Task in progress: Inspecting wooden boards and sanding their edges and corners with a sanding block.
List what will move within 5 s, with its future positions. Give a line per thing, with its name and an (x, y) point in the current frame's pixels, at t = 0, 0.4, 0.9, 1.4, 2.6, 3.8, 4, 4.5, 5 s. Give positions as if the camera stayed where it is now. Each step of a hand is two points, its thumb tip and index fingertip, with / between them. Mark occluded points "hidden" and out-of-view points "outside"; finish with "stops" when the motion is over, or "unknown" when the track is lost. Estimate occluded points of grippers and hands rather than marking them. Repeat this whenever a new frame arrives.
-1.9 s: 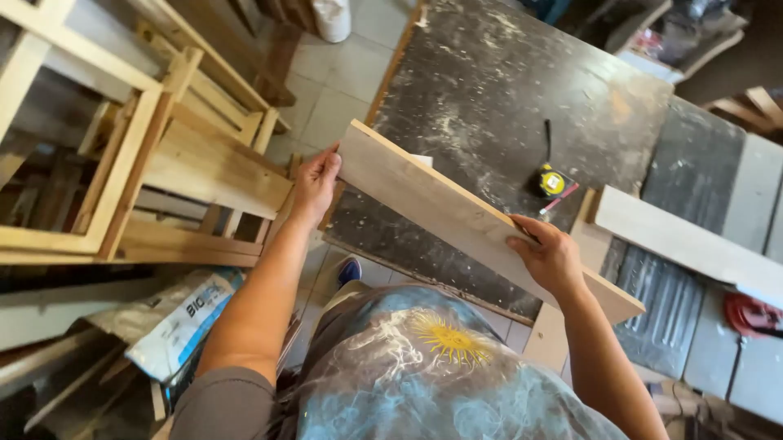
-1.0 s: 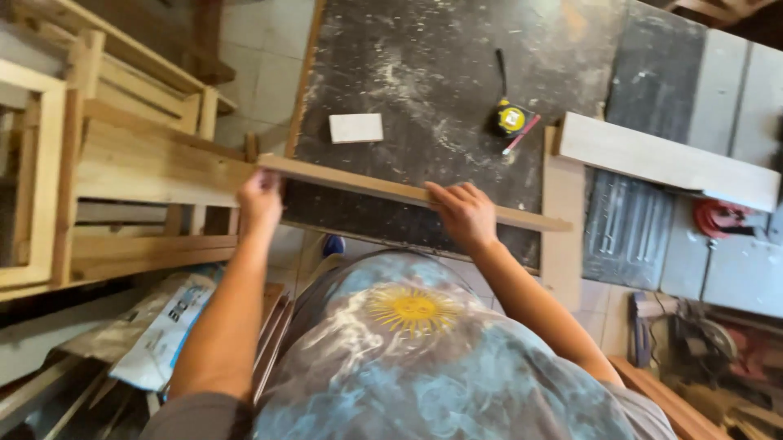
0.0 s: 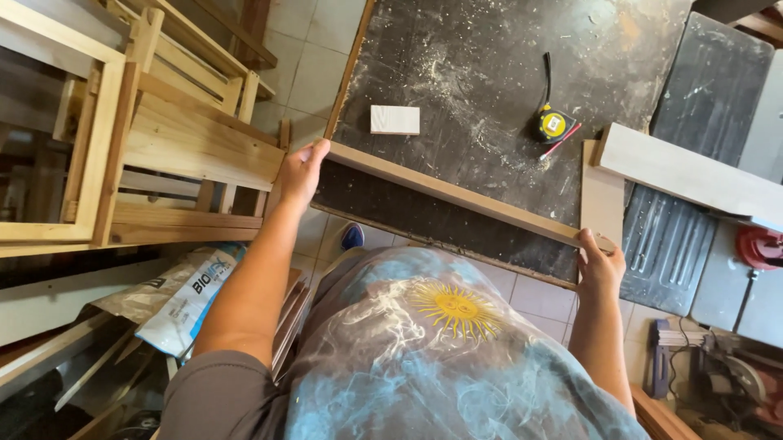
left hand: (331, 139)/(324, 147) (330, 139)/(323, 144) (330, 139)/(327, 144) (329, 139)/(326, 144) (326, 142)/(321, 130) (323, 152)/(325, 142) stops
right hand: (583, 225)/(599, 233) (582, 233)/(587, 236) (584, 234)/(588, 240) (585, 235)/(589, 241) (609, 231)/(604, 228) (602, 238)/(601, 229) stops

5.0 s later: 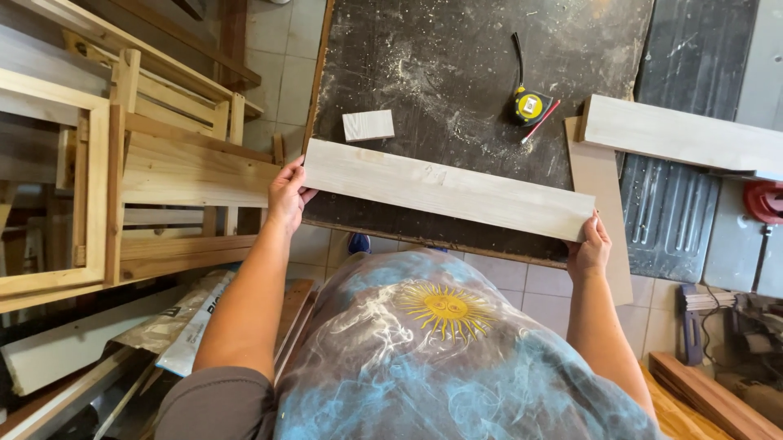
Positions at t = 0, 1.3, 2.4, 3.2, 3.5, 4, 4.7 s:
long pale wooden board: (447, 191) (444, 192) (443, 198) (444, 199) (446, 200) (452, 201) (459, 207)
left hand: (301, 166)/(303, 155) (305, 169)/(302, 157) (308, 174)/(302, 161) (316, 175)/(305, 160) (317, 172)/(306, 160) (331, 199)/(299, 173) (387, 227)/(390, 180)
right hand: (596, 214)/(595, 205) (593, 216)/(593, 206) (620, 221)/(598, 227) (614, 222)/(592, 217) (616, 221)/(596, 215) (618, 229)/(597, 217) (552, 246)/(580, 214)

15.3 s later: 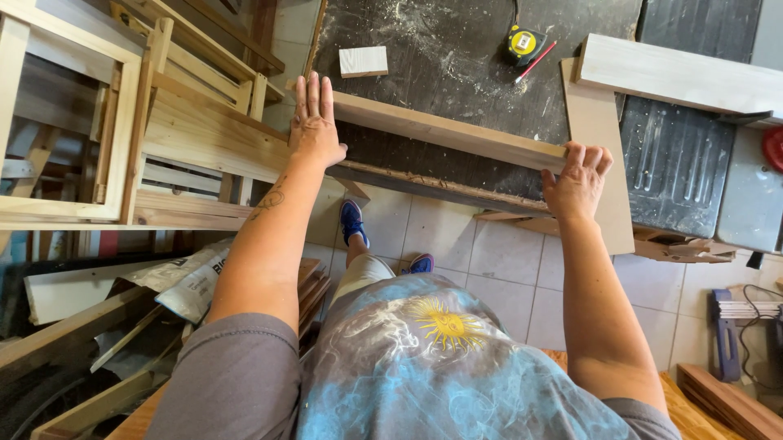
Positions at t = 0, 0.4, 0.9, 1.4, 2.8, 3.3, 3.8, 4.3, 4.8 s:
long pale wooden board: (444, 131) (444, 130) (444, 131) (444, 132) (424, 119) (379, 91) (361, 81) (333, 69) (326, 70)
small pale wooden block: (363, 61) (363, 61) (363, 61) (363, 61) (374, 65) (323, 59) (316, 94) (321, 94) (327, 97)
left hand: (343, 146)/(324, 78) (342, 145)/(324, 77) (343, 145)/(324, 78) (343, 146)/(325, 78) (366, 86)/(370, 49) (310, 81)/(323, 48) (307, 101)/(317, 87) (300, 104)/(323, 93) (298, 109)/(324, 101)
right hand: (546, 174)/(568, 150) (546, 174)/(568, 150) (546, 174)/(568, 149) (544, 177)/(567, 152) (339, 131)/(348, 90) (310, 107)/(319, 89) (306, 104)/(311, 85) (292, 93)/(294, 74) (290, 91)/(292, 81)

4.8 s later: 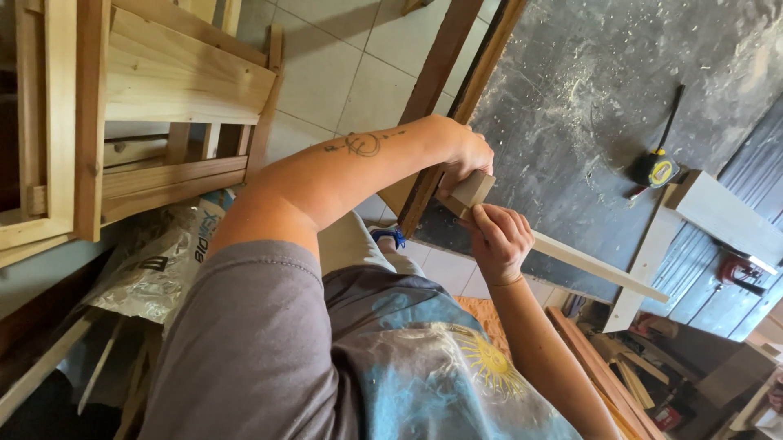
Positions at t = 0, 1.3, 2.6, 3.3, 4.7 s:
left hand: (434, 197)/(467, 193) (438, 209)/(471, 160) (436, 215)/(474, 168) (444, 193)/(468, 170) (437, 207)/(475, 168)

